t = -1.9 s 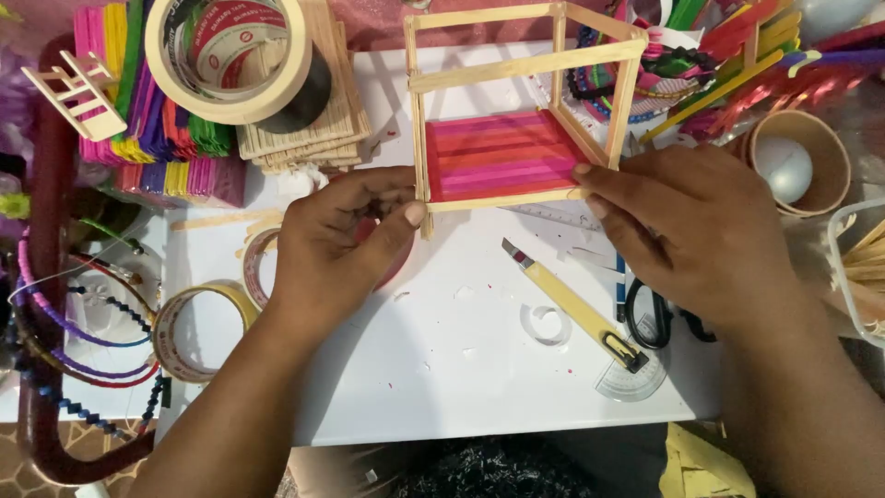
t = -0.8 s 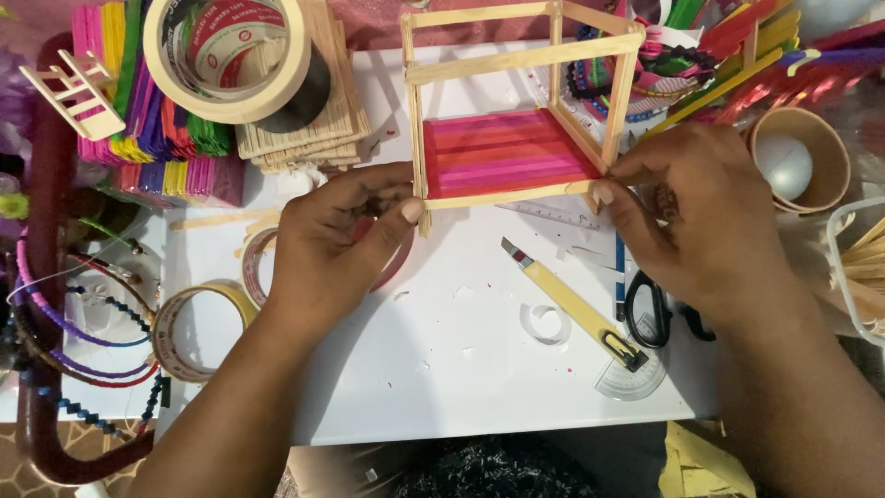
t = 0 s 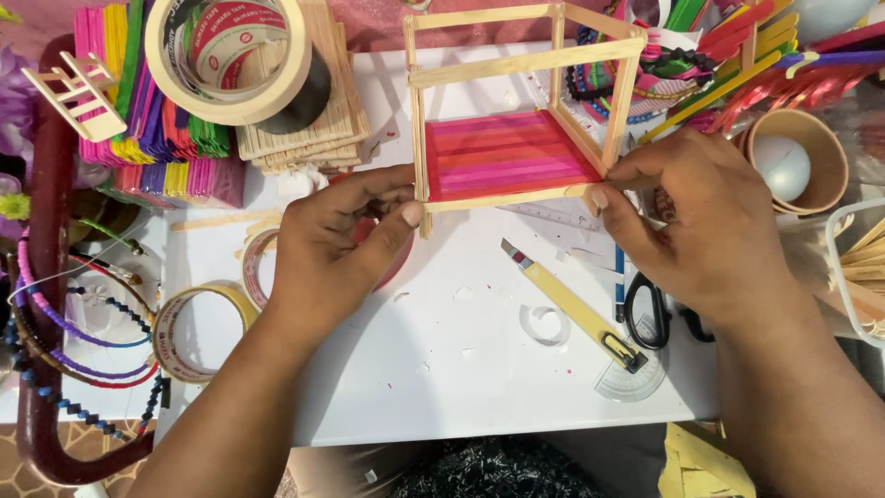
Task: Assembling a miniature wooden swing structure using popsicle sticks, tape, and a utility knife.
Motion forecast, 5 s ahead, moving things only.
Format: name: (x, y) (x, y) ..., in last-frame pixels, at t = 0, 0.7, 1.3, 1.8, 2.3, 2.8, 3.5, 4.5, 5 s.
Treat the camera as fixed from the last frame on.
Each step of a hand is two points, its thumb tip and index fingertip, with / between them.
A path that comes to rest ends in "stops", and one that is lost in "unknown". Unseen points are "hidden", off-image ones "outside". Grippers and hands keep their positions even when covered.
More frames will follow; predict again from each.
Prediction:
long plain wooden stick: (526, 195) (532, 193) (531, 193) (528, 194) (526, 194) (527, 193) (526, 192) (527, 210) (496, 264)
right hand: (599, 192)/(623, 176) (602, 193)/(622, 172) (600, 194)/(621, 173) (602, 200)/(608, 167) (606, 201)/(590, 183) (616, 195)/(594, 184) (605, 200)/(612, 180) (630, 241)/(618, 208) (614, 292)/(607, 260)

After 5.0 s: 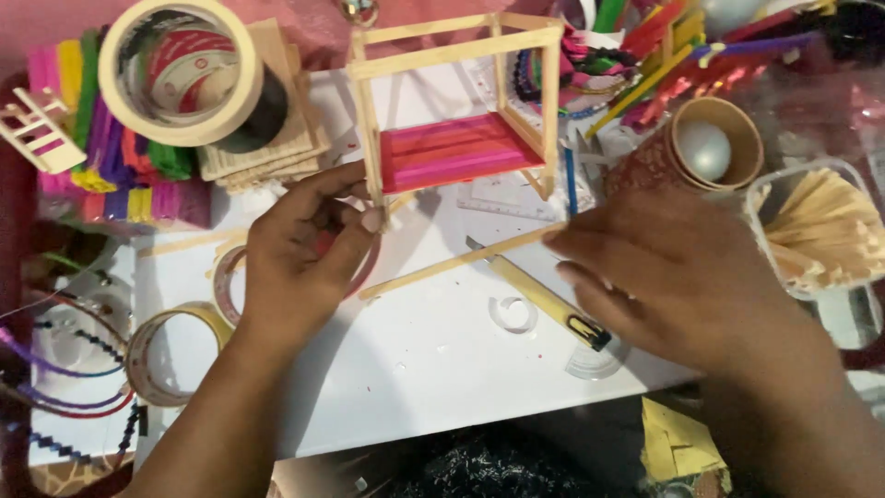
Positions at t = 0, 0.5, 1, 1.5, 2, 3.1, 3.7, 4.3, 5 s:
plain wooden popsicle stick: hidden hidden hidden hidden (765, 193) (468, 193) (477, 190) stops
left hand: (376, 215)/(364, 171) (370, 218)/(358, 165) (374, 217)/(357, 160) (375, 217)/(359, 160) (382, 213)/(365, 155) (393, 211)/(378, 172) stops
right hand: (564, 272)/(554, 243) (775, 191)/(798, 181) (771, 203)/(768, 190) (814, 178)/(803, 176) (881, 177)/(860, 154) (550, 182)/(555, 165) (561, 179)/(565, 156) (558, 184)/(557, 170) (563, 177)/(557, 175)

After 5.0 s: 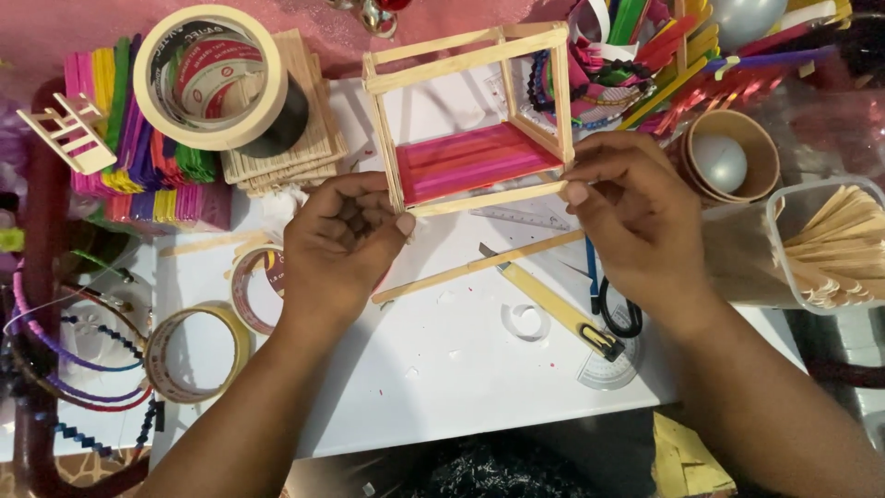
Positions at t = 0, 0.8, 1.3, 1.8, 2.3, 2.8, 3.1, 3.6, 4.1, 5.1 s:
popsicle-stick swing frame with pink and red base: (473, 130) (474, 132) (474, 133) (475, 132) (477, 132) (481, 159) (479, 189) (475, 194) (473, 190) (483, 183)
plain wooden popsicle stick: (488, 199) (486, 198) (486, 198) (490, 198) (493, 212) (506, 336) (497, 341) stops
left hand: (408, 219)/(387, 185) (409, 217)/(390, 187) (409, 220)/(391, 189) (411, 220)/(389, 188) (393, 214)/(388, 186) (414, 253)/(393, 247) (400, 290)/(402, 267) (357, 214)/(346, 149) (379, 194)/(378, 135) (384, 194)/(378, 133)
right hand: (572, 186)/(567, 184) (568, 186)/(576, 184) (567, 187)/(577, 185) (558, 196)/(564, 179) (564, 218)/(568, 203) (577, 317)/(568, 304) (576, 311)/(559, 308) (629, 153)/(599, 117) (567, 132)/(518, 102) (578, 134)/(528, 103)

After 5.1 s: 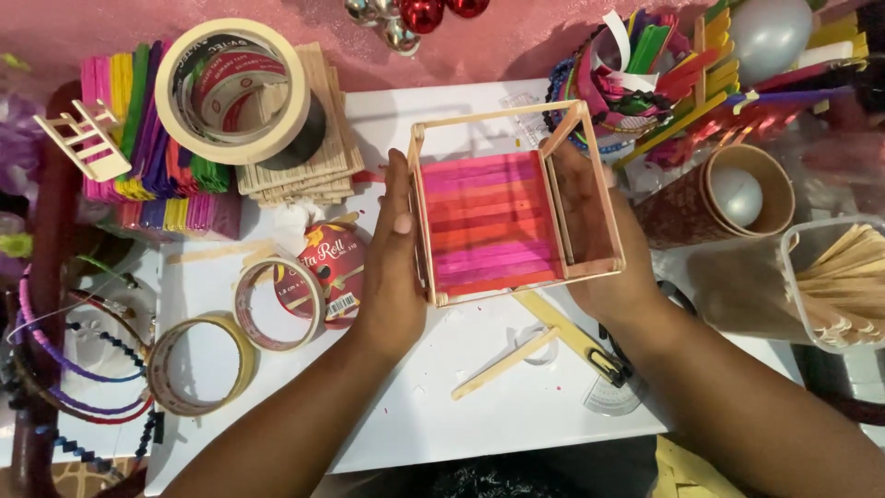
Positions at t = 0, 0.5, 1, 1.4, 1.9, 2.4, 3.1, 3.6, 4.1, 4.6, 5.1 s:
popsicle-stick swing frame with pink and red base: (501, 209) (507, 216) (504, 209) (497, 207) (495, 207) (495, 207) (490, 198) (511, 217) (524, 222) stops
long plain wooden stick: (494, 293) (494, 293) (494, 293) (494, 293) (494, 293) (494, 293) (476, 334) (497, 349) stops
left hand: (404, 221)/(397, 155) (387, 236)/(387, 138) (398, 227)/(393, 147) (405, 214)/(388, 146) (378, 225)/(366, 149) (434, 323)/(408, 270) (435, 289)/(412, 286) (475, 324)/(443, 317) (493, 337)/(473, 327) (485, 334)/(461, 326) (492, 346)/(480, 315)
right hand: (599, 167)/(547, 131) (628, 189)/(559, 128) (611, 177)/(551, 121) (599, 175)/(537, 123) (673, 185)/(638, 138) (541, 324)/(529, 293) (552, 314)/(556, 314) outside/(864, 242) (789, 259)/(781, 243) (828, 245)/(834, 249) (857, 242)/(867, 251)

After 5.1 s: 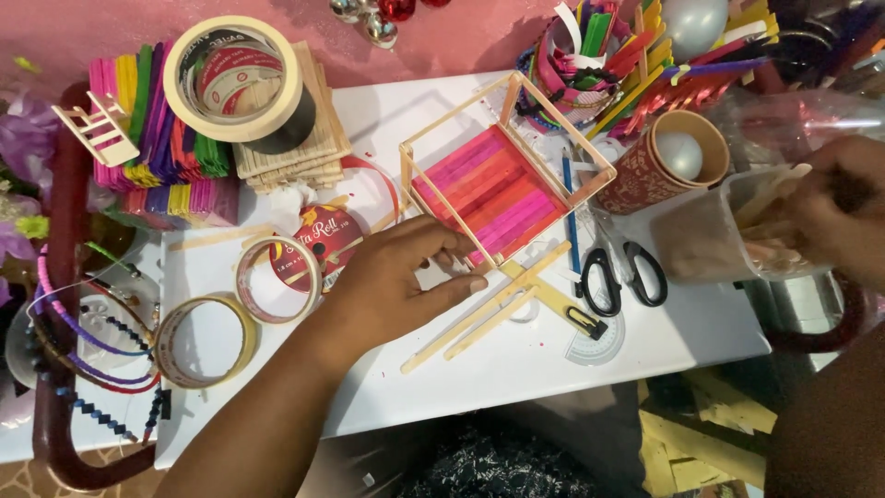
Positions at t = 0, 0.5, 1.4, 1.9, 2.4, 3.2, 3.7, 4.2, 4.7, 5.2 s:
popsicle-stick swing frame with pink and red base: (499, 180) (491, 175) (460, 162) (455, 141) stops
plain wooden popsicle stick: (772, 195) (772, 187) (681, 166) (615, 150) (500, 167) (497, 169) (503, 163) (498, 166) (501, 176) (501, 163)
left hand: (480, 285)/(468, 261) (465, 271)/(459, 268) (405, 236)/(400, 226) (467, 231)/(464, 184) (483, 216)/(467, 193) (483, 202)/(457, 195) (491, 200)/(462, 201) (488, 207)/(473, 199) (491, 209)/(476, 203) (489, 210)/(476, 206)
right hand: (794, 188)/(803, 195) (803, 163)/(775, 142) unknown

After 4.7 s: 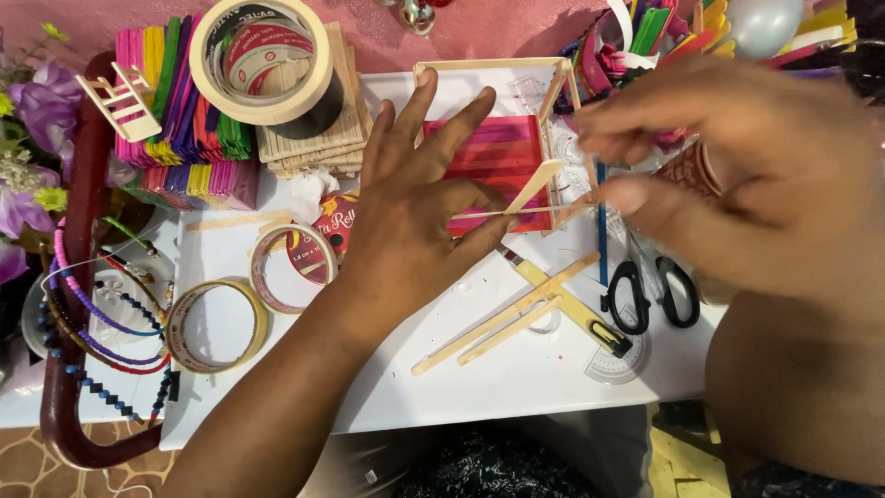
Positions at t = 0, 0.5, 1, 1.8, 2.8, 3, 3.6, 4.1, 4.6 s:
plain wooden popsicle stick: (534, 185) (537, 174) (541, 167) (537, 181) (530, 156) (532, 149) (533, 144) (536, 155) (539, 157)
left hand: (519, 220)/(504, 213) (517, 221)/(504, 215) (517, 222)/(499, 216) (527, 203)/(494, 199) (527, 198)/(490, 189) (519, 190)/(488, 192) (520, 194)/(487, 199) (522, 208)/(483, 206) (523, 206)/(486, 208)
right hand: (598, 188)/(591, 113) (548, 159)/(555, 164) (548, 148)/(548, 132) (542, 179)/(541, 171) (529, 158)/(535, 149) (531, 156)/(529, 142) (536, 163)/(533, 149) (536, 177)/(522, 156) (541, 175)/(519, 150)

